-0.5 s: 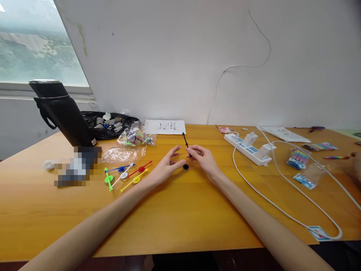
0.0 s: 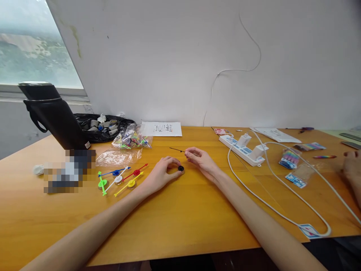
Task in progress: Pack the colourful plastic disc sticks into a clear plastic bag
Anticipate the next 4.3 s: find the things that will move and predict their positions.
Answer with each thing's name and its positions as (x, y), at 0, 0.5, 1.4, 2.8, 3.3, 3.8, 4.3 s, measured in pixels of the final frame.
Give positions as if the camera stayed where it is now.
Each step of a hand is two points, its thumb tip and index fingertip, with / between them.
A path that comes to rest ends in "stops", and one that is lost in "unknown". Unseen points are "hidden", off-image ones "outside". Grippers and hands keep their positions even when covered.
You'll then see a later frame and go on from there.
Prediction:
black plastic arrow stick: (178, 150) (174, 157) (174, 156) (171, 152) (169, 151) (141, 152) (142, 163)
small black disc: (180, 168) (174, 157) (174, 157) (172, 153) (169, 152) (141, 152) (141, 164)
left hand: (182, 171)/(182, 166) (178, 162)/(172, 157) (178, 161)/(177, 154) (174, 155)/(174, 148) (172, 152)/(172, 148) (144, 156)/(145, 151) (143, 165)/(142, 167)
right hand: (187, 153)/(186, 153) (184, 159)/(182, 157) (180, 161)/(179, 161) (176, 163)/(175, 170) stops

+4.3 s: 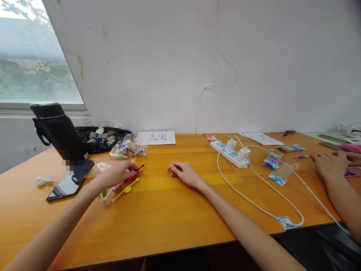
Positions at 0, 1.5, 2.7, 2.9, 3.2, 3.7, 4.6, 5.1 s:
clear plastic bag: (107, 167) (107, 167) (117, 164) (118, 165) (119, 164) (127, 154) (161, 167) (161, 168)
left hand: (138, 171)/(138, 174) (168, 173)/(167, 176) (122, 169)/(126, 162) (124, 168)/(125, 164) (126, 166)/(126, 165) (134, 152)/(135, 151) (170, 181)/(174, 158) (163, 179)/(167, 157)
right hand: (171, 167)/(169, 172) (184, 164)/(180, 167) (184, 164)/(180, 168) (184, 164)/(180, 168) (184, 164)/(180, 168) (183, 162)/(178, 163) (169, 170)/(167, 162) (171, 169)/(169, 163)

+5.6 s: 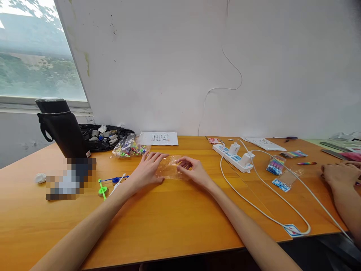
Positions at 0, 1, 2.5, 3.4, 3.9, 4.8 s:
clear plastic bag: (170, 167) (174, 171) (172, 159) (181, 168) (176, 166) (147, 140)
left hand: (163, 177)/(170, 157) (163, 176)/(172, 157) (160, 167)/(166, 147) (164, 172)/(176, 156) (163, 172)/(174, 155) (151, 152)/(143, 140)
right hand: (178, 167)/(176, 164) (177, 168)/(174, 169) (187, 156)/(179, 151) (180, 170)/(171, 156) (182, 169)/(169, 158) (150, 167)/(150, 168)

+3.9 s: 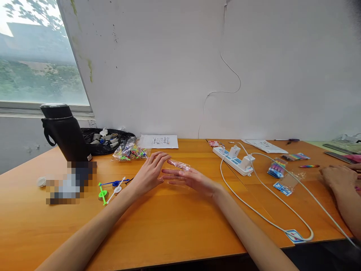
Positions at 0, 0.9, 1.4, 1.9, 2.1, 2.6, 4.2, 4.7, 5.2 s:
black plastic arrow stick: (128, 181) (139, 175) (160, 155) (187, 129) (183, 134) (182, 141) hidden hidden (171, 185)
small black disc: hidden (137, 176) (157, 158) (188, 130) (183, 134) (182, 141) hidden hidden (171, 185)
clear plastic bag: (175, 169) (147, 144) (155, 147) (172, 159) (172, 161) (174, 159) hidden hidden (178, 179)
red disc stick: hidden (135, 182) (135, 182) (135, 182) (135, 182) (135, 182) (135, 184) (133, 185) (141, 164)
left hand: (162, 175)/(173, 158) (150, 156)/(143, 143) (157, 159)/(150, 143) (168, 173)/(165, 158) (170, 173)/(167, 159) (171, 174)/(169, 160) unknown
right hand: (180, 172)/(168, 161) (149, 170)/(149, 171) (168, 150)/(171, 153) (195, 117)/(196, 123) (187, 122)/(189, 128) (184, 131)/(184, 136) (150, 178)/(148, 180) (142, 180)/(144, 184) (150, 158)/(150, 162)

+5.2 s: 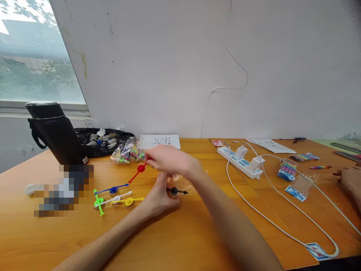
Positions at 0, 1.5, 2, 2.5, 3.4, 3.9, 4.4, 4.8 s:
black plastic arrow stick: (174, 191) hidden (173, 185) (168, 181) (171, 182) (178, 181) (169, 179) (168, 178)
small black disc: (174, 191) hidden (172, 185) (168, 181) hidden hidden hidden hidden
clear plastic bag: (182, 184) hidden (183, 171) (175, 167) (170, 177) (181, 171) (168, 176) (173, 165)
red disc stick: (141, 169) hidden (168, 180) (163, 177) (166, 179) (165, 178) stops
white disc stick: (116, 199) (116, 199) (118, 199) (155, 151) (170, 179) (176, 173) (173, 170) (170, 168)
yellow disc stick: (129, 201) (129, 201) (129, 201) (129, 201) (129, 201) (129, 198) (135, 157) (185, 129)
right hand: (150, 162)/(152, 167) (132, 180)/(130, 180) (150, 184)/(152, 185) (168, 143)/(165, 148) (155, 159)/(152, 164) (144, 190)/(138, 193) (144, 156)/(143, 159) (194, 126)/(190, 128)

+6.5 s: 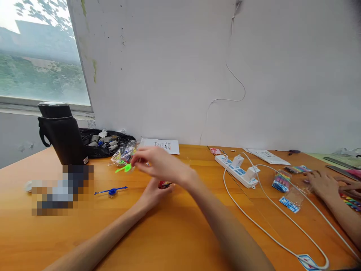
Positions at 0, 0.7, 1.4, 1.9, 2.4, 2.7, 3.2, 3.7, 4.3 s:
clear plastic bag: hidden (173, 172) (165, 184) (167, 181) (169, 178) (173, 173) (172, 174) (169, 176) (176, 177)
yellow disc stick: hidden (173, 177) hidden hidden (172, 178) (175, 177) (175, 177) (173, 177) (180, 174)
green disc stick: (127, 168) (185, 158) hidden hidden (164, 179) (164, 179) (164, 179) (164, 179) (174, 175)
blue disc stick: (112, 192) (112, 192) (112, 192) (113, 192) (140, 159) (182, 145) (174, 169) (166, 182) (178, 179)
right hand: (137, 165)/(132, 170) (190, 148)/(191, 155) (145, 163)/(141, 165) (129, 194)/(126, 197) (150, 151)/(143, 151) (191, 135)/(187, 137) (182, 160)/(178, 162) (173, 165)/(172, 170) (177, 159)/(172, 164)

